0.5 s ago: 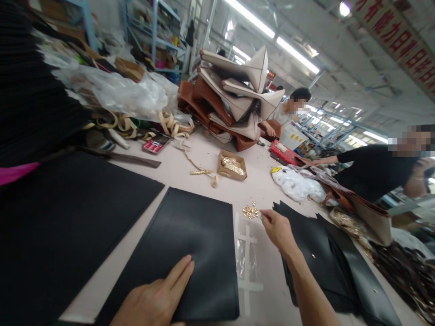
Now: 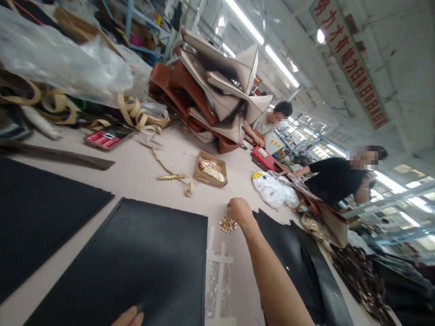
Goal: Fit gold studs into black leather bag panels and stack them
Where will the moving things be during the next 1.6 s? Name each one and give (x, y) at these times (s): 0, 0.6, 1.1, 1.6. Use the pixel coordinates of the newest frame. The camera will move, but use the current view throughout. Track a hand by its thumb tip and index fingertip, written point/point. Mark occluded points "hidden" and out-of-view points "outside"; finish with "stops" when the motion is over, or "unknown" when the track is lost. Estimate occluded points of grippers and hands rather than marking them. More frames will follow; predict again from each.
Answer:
black leather panel: (139, 267) (163, 280) (159, 276) (157, 282)
small gold stud: hidden (229, 209) (139, 321) (142, 319)
right hand: (227, 208)/(230, 205) (223, 210)/(225, 211) outside/(144, 323) (143, 317)/(146, 324)

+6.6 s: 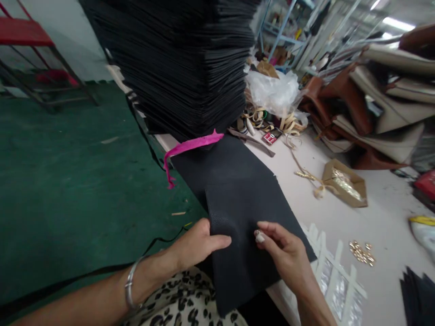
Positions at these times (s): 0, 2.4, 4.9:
left hand: (235, 240)/(236, 238) (216, 237)/(210, 219) unknown
right hand: (260, 233)/(256, 227) (262, 227)/(261, 225) (390, 278)/(378, 270)

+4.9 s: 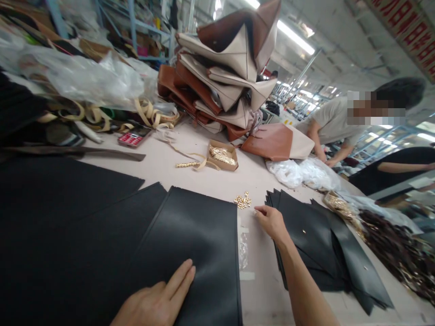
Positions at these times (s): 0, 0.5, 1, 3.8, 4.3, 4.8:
black leather panel: hidden hidden (185, 258) (175, 251) (224, 273) (308, 238)
small gold stud: hidden (246, 201) (229, 230) (189, 272) (239, 279) (305, 246)
right hand: (257, 212)/(254, 210) (245, 202)/(250, 207) (232, 233)/(229, 232) outside/(225, 275) (271, 292)/(272, 270) (343, 261)/(361, 258)

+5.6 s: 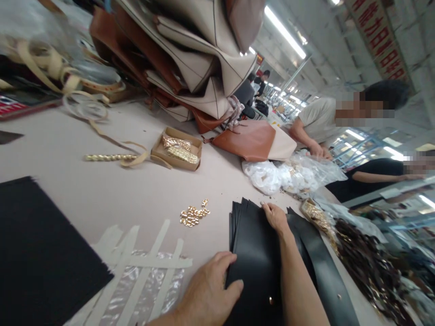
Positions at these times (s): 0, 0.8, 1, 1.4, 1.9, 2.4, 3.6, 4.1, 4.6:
black leather panel: (257, 263) outside outside outside outside (286, 311) (286, 307) (257, 317) outside
small gold stud: (271, 300) outside outside outside outside (291, 317) (289, 314) (260, 324) outside
stack of studded black leather panels: (255, 261) (255, 261) (255, 261) (255, 261) (255, 261) (266, 288) (268, 290) (238, 295) (231, 298)
left hand: (235, 283)/(237, 258) (235, 285)/(237, 263) (238, 289)/(240, 268) (237, 289)/(241, 269) (237, 289)/(240, 269) (238, 289)/(239, 266) (259, 282)/(255, 278) (244, 269)/(235, 248) (247, 281)/(243, 264)
right hand: (261, 203)/(263, 213) outside outside outside outside outside outside (286, 297)/(287, 284) (293, 301)/(296, 285)

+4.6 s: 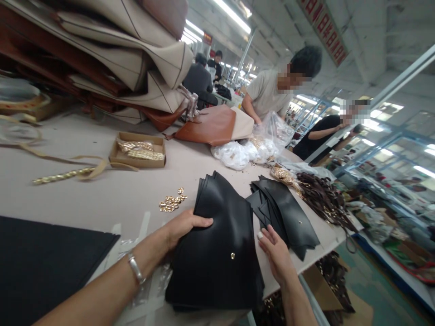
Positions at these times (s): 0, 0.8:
black leather panel: (219, 246) (208, 252)
small gold stud: (232, 256) (206, 283)
stack of studded black leather panels: (217, 248) (204, 248)
left hand: (216, 227)/(217, 221) (196, 216)/(200, 210)
right hand: (260, 232)/(267, 225) (249, 276)/(235, 250)

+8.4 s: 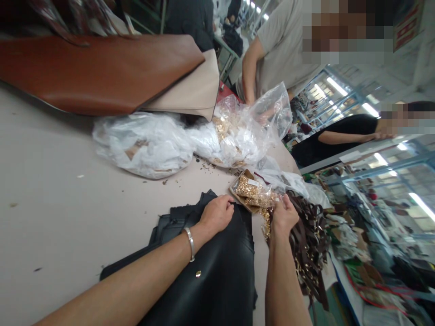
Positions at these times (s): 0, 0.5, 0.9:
left hand: (233, 205)/(233, 204) (242, 202)/(241, 191) (245, 196)/(246, 189)
right hand: (277, 198)/(282, 194) (263, 188)/(264, 177) (272, 189)/(270, 178)

